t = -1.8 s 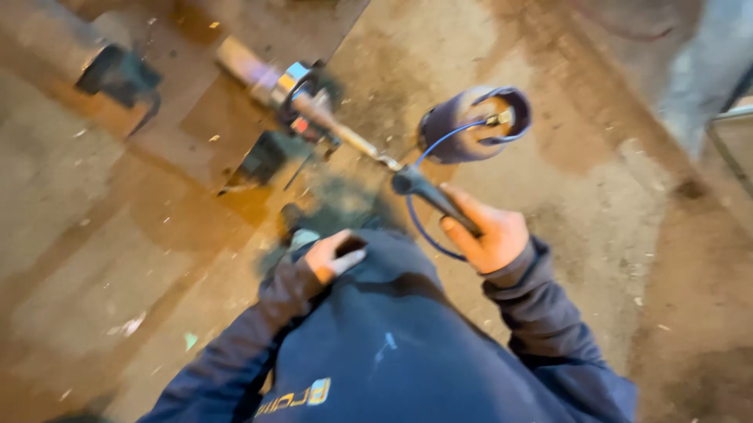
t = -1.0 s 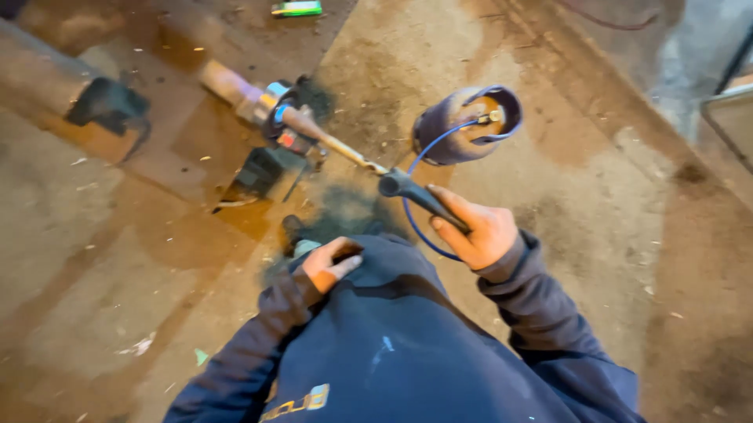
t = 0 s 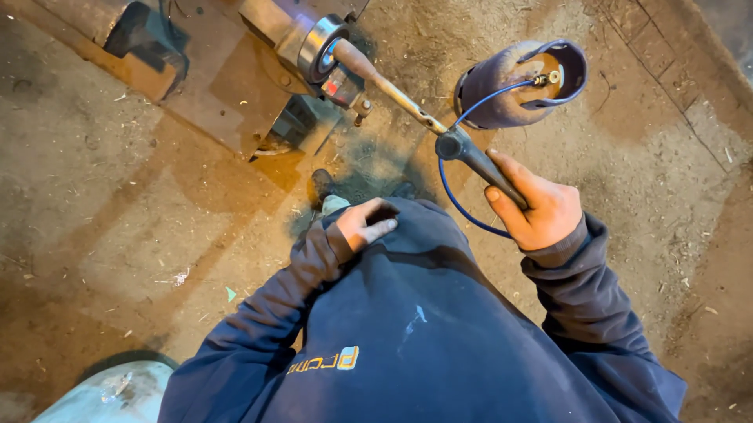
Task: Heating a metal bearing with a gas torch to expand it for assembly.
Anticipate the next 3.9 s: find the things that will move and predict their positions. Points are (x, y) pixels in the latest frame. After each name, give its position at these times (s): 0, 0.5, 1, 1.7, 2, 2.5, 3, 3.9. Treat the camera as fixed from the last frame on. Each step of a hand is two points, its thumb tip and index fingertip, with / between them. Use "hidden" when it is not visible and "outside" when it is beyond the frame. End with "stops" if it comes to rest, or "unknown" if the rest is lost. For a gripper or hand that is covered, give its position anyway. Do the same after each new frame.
left hand: (394, 225)/(395, 212) (317, 140)/(301, 104) (332, 124)/(295, 46) (333, 124)/(293, 51) stops

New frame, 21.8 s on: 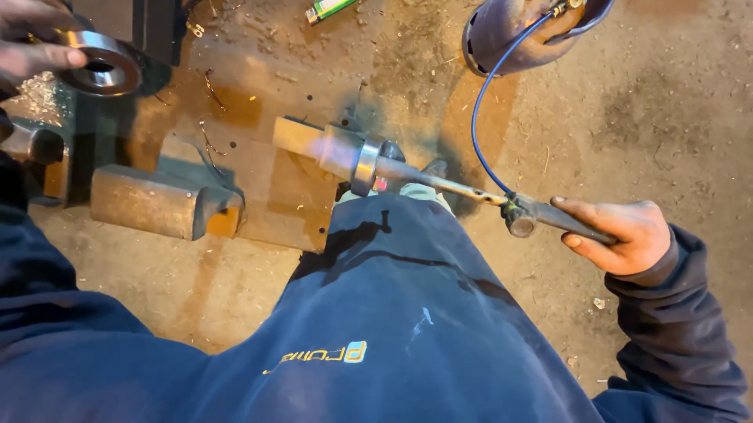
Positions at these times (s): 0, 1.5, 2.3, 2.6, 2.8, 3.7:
steel ball bearing: (98, 63) (171, 98) stops
left hand: (88, 57)/(85, 44) (321, 198)/(298, 164) (371, 215)/(363, 160) (385, 220)/(358, 156) (386, 218)/(358, 156) (380, 215)/(356, 155)

